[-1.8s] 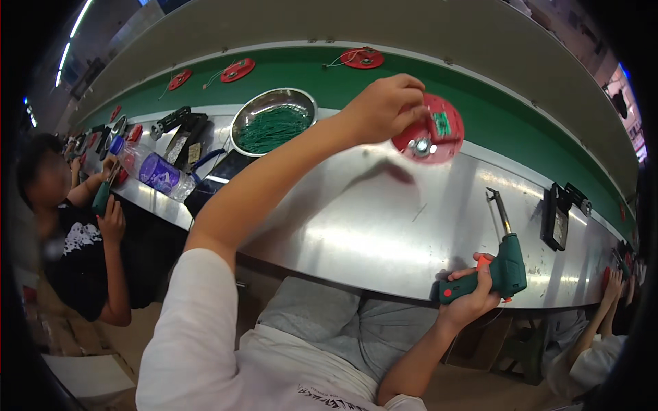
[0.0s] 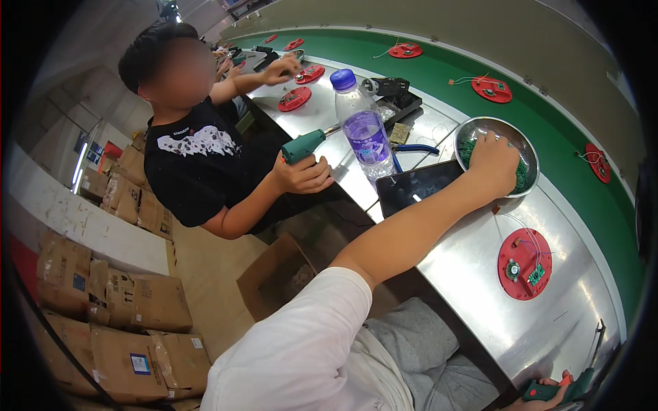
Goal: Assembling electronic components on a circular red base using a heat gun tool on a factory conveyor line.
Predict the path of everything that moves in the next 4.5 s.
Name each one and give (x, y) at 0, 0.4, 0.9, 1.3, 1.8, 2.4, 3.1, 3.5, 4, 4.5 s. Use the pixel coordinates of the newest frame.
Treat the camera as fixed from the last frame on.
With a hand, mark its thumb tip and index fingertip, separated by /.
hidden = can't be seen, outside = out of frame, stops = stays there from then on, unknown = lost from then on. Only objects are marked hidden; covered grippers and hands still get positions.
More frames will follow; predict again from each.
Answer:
green soldering gun: (576, 386) (575, 387) (575, 396) (573, 391) (536, 374) (540, 362) (548, 365) (544, 360) (557, 368) (557, 367)
left hand: (505, 169)/(503, 160) (507, 170)/(503, 162) (535, 141)/(535, 142) (546, 192)/(548, 194) (524, 263)/(525, 259) (522, 252)/(521, 249) stops
right hand: (568, 384)/(566, 372) (560, 374)/(565, 376) (568, 389)/(573, 376) (565, 388)/(569, 374) (517, 378)/(535, 362) (512, 366)/(530, 353) (526, 370)/(539, 353) (517, 364)/(533, 350) (538, 373)/(554, 350) (539, 372)/(554, 351)

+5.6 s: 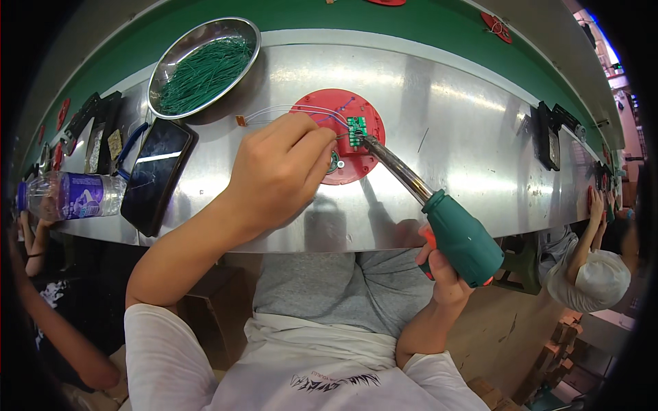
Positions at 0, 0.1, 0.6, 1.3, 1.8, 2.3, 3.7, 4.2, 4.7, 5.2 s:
green soldering gun: (458, 231) (458, 230) (461, 219) (487, 207) (529, 206) (522, 214) (530, 204) (536, 207) (535, 204) (534, 202)
round red base with circuit board: (338, 136) (338, 136) (338, 136) (338, 136) (339, 138) outside outside stops
round red base with circuit board: (386, 2) (386, 2) (386, 2) (386, 2) (386, 2) (386, 2) (285, 151) (301, 147) (293, 143) (313, 131)
left hand: (325, 146)/(328, 137) (326, 149)/(329, 140) (329, 146)/(333, 136) (330, 148)/(333, 139) (332, 150)/(319, 96) outside (295, 96)/(289, 98) (277, 78)/(275, 69) (294, 119)/(289, 111) (307, 99)/(309, 92)
right hand: (429, 253)/(438, 218) (428, 254)/(436, 220) (433, 248)/(439, 214) (473, 228)/(471, 187) (518, 212)/(509, 192) (507, 211)/(504, 195) (512, 201)/(508, 188) (520, 206)/(509, 193) stops

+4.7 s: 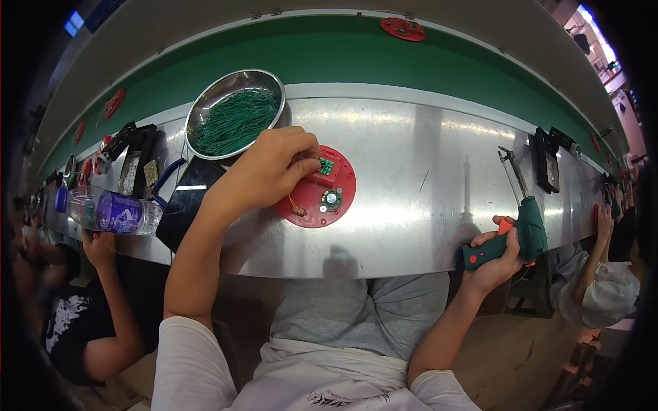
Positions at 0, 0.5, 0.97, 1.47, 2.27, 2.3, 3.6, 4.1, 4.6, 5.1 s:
green soldering gun: (531, 227) (530, 225) (529, 227) (524, 220) (521, 233) (515, 226) (527, 223) stops
round red base with circuit board: (315, 186) (331, 176) (333, 187) (325, 197) (325, 197) (325, 197) (334, 197) (343, 199) (339, 200) (352, 193)
left hand: (316, 165)/(311, 159) (326, 148)/(327, 142) (328, 159)/(323, 140) (284, 112)/(289, 79) (323, 146)/(336, 129) (313, 149)/(324, 131) (323, 199)/(337, 188) (352, 212)/(367, 208) (344, 201)/(340, 153) (294, 123)/(306, 105)
right hand: (517, 229)/(506, 219) (514, 229)/(505, 218) (512, 229)/(505, 218) (508, 226)/(496, 213) (500, 231)/(500, 231) (498, 229)/(497, 227) (512, 228)/(505, 215) stops

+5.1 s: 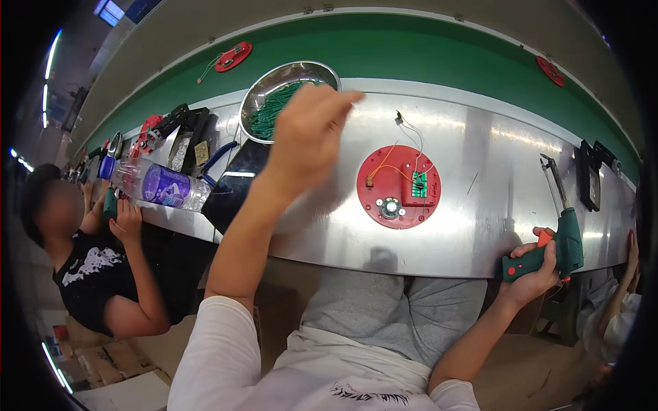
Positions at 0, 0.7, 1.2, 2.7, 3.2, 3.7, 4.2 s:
green soldering gun: (568, 239) (567, 238) (564, 237) (512, 267) (506, 267) (500, 269) (500, 264)
left hand: (348, 113)/(360, 96) (294, 97)/(291, 93) (295, 101)/(292, 102) (395, 186)/(398, 181) stops
right hand: (553, 242)/(545, 228) (551, 240)/(546, 226) (548, 241)/(543, 227) (486, 286)/(488, 253) (484, 287)/(486, 259) (472, 290)/(481, 259) (475, 288)/(481, 258)

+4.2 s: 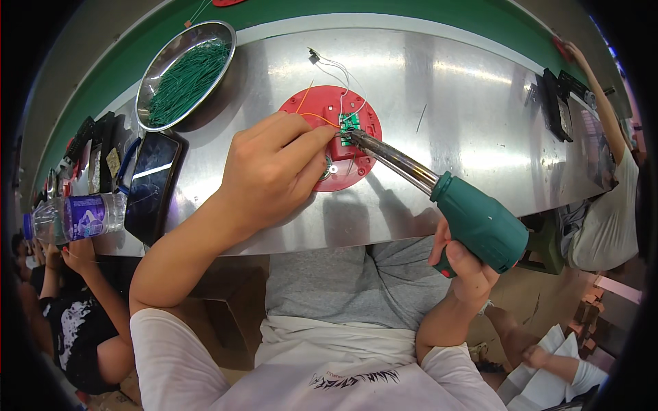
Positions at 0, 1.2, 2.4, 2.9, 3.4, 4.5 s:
green soldering gun: (475, 216) (538, 188) (530, 185) (536, 187) (537, 187) (457, 223)
round red base with circuit board: (331, 138) (345, 152) outside stops
round red base with circuit board: (228, 2) (228, 2) (338, 98) (314, 119) stops
short green wire: hidden hidden hidden hidden (200, 39) (318, 121)
left hand: (318, 147)/(327, 132) (354, 171)/(363, 108) (328, 80)/(314, 70) (206, 66)/(201, 65) (185, 41)/(186, 40) (300, 135)/(304, 125)
right hand: (449, 249)/(450, 210) (521, 194)/(503, 178) (513, 187)/(504, 169) (517, 189)/(503, 173) (520, 190)/(504, 173) (422, 243)/(422, 227)

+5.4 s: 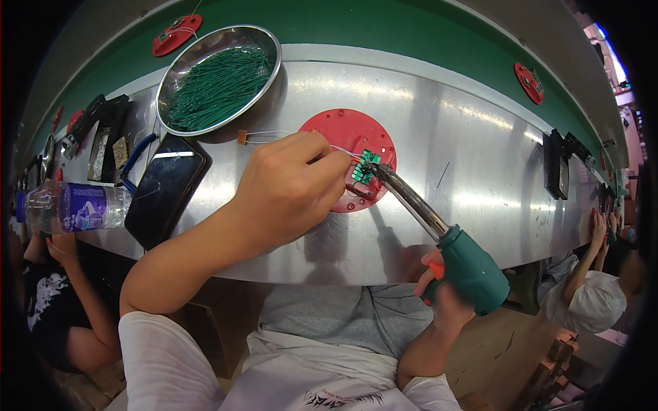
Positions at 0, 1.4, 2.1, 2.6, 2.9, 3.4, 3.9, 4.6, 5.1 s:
green soldering gun: (470, 267) (459, 263) (477, 257) (531, 237) (531, 239) (522, 236) (516, 235) (525, 239) (529, 237)
round red base with circuit board: (347, 159) (347, 159) (347, 159) (347, 159) (347, 159) (434, 57) (488, 41) stops
round red base with circuit board: (177, 35) (177, 35) (177, 35) (177, 35) (177, 35) (177, 35) (369, 29) (330, 164) (330, 164)
right hand: (444, 289)/(439, 248) (424, 285)/(432, 255) (453, 281)/(456, 235) (514, 249)/(502, 224) (512, 245)/(504, 224) (506, 236)/(499, 225) (504, 235)/(491, 230) (508, 241)/(503, 225) (513, 238)/(504, 223)

